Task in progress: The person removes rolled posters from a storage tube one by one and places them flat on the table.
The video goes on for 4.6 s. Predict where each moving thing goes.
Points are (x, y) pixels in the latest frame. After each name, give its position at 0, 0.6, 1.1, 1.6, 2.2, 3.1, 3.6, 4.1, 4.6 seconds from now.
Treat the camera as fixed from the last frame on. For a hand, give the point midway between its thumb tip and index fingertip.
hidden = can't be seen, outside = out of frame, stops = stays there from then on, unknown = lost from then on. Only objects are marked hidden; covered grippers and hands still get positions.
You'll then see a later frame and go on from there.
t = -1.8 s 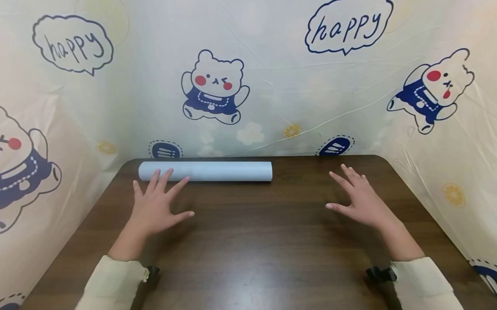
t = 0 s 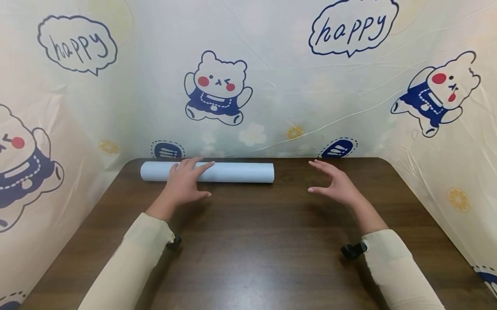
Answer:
light blue storage tube: (208, 172) (208, 172) (208, 172) (206, 176) (205, 177) (211, 180) (215, 182) (215, 183) (211, 183)
right hand: (303, 177) (295, 177) (289, 178) (289, 180) (286, 181) (277, 183) stops

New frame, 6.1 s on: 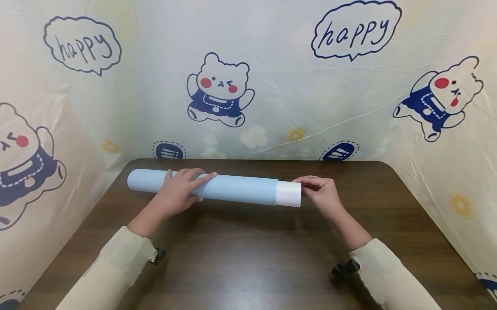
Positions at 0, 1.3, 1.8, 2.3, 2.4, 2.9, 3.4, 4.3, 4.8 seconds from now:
light blue storage tube: (202, 186) (191, 187) (189, 189) (189, 189) (190, 190) (192, 190) (192, 191) (185, 192) (183, 192)
Max Verstappen poster with white back: (289, 194) (297, 194) (299, 196) (303, 202) stops
left hand: (200, 187) (191, 188) (190, 190) (194, 192) (196, 192) (199, 194) (197, 195) (190, 195) (188, 194)
right hand: (289, 185) (312, 185) (317, 186) (298, 198) (293, 202) (288, 205) (295, 206) (307, 205) (313, 207)

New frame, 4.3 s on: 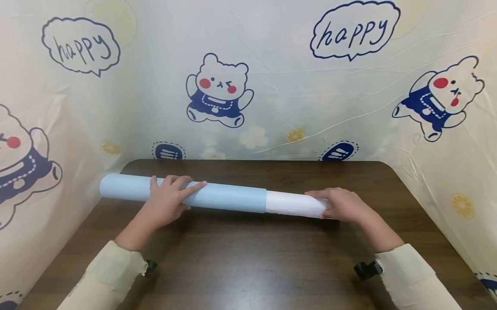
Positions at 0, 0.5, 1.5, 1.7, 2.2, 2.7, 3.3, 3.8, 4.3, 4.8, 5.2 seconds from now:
light blue storage tube: (183, 193) (181, 192) (177, 194) (177, 194) (175, 193) (173, 192) (173, 191) (171, 190) (157, 193) (141, 197) (129, 201)
Max Verstappen poster with white back: (301, 205) (302, 205) (303, 206) (303, 206) (305, 206) (308, 206) (316, 206) (321, 207) (322, 202) (320, 201) (317, 201)
left hand: (189, 195) (187, 195) (183, 196) (183, 196) (180, 195) (177, 194) (178, 193) (175, 191) (164, 192) (152, 190) (141, 188)
right hand: (306, 206) (311, 208) (318, 208) (318, 208) (324, 209) (330, 210) (344, 211) (353, 213) (357, 214) (354, 213) (349, 213)

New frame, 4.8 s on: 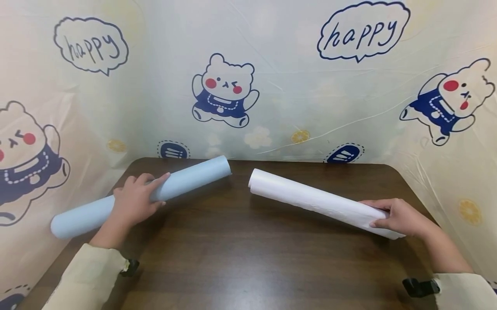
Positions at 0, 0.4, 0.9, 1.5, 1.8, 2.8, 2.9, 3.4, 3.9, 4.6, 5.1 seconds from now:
light blue storage tube: (146, 195) (134, 199) (119, 204) (106, 205) (106, 206) (105, 211) stops
Max Verstappen poster with white back: (325, 203) (321, 203) (322, 204) (320, 204) (318, 204) (296, 188) (291, 186) (265, 170) (254, 169) (274, 195) (275, 215)
left hand: (157, 188) (146, 186) (130, 189) (116, 190) (118, 190) (160, 175) (173, 177) (233, 179) (240, 170) (261, 184) (260, 197)
right hand: (358, 216) (354, 216) (356, 216) (355, 214) (353, 215) (332, 205) (327, 204) (297, 199) (271, 206) (272, 179) (277, 189)

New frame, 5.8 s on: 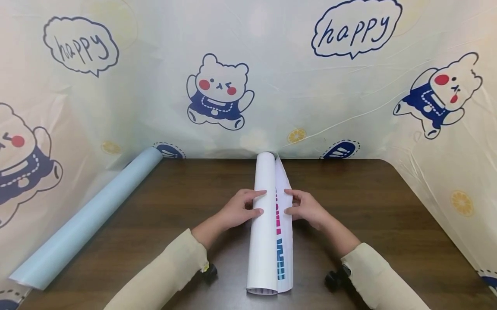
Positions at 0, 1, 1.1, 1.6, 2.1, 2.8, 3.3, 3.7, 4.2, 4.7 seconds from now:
left hand: (258, 203) (260, 212) (259, 212) (251, 217) (244, 218) (229, 212) (217, 210) (208, 210) (200, 212) (194, 212)
right hand: (277, 200) (288, 201) (290, 201) (297, 202) (305, 203) (315, 203) (318, 204) (319, 205) (324, 206) (329, 206)

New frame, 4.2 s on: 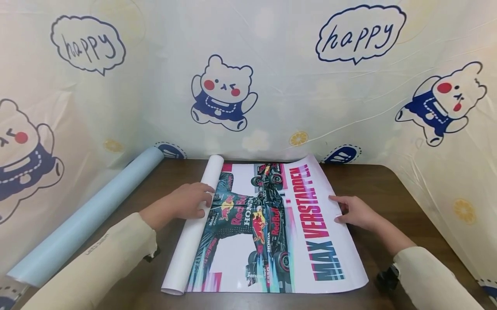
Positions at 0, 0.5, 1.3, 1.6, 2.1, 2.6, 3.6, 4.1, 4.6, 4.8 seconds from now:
Max Verstappen poster with white back: (263, 220) (264, 220) (260, 221) (256, 220) (251, 222) (249, 220) (254, 216) stops
left hand: (200, 211) (195, 210) (174, 204) unknown
right hand: (324, 209) (329, 209) (335, 210) (336, 211) (337, 220) (339, 222) (357, 215) (354, 211) (353, 215) (352, 217)

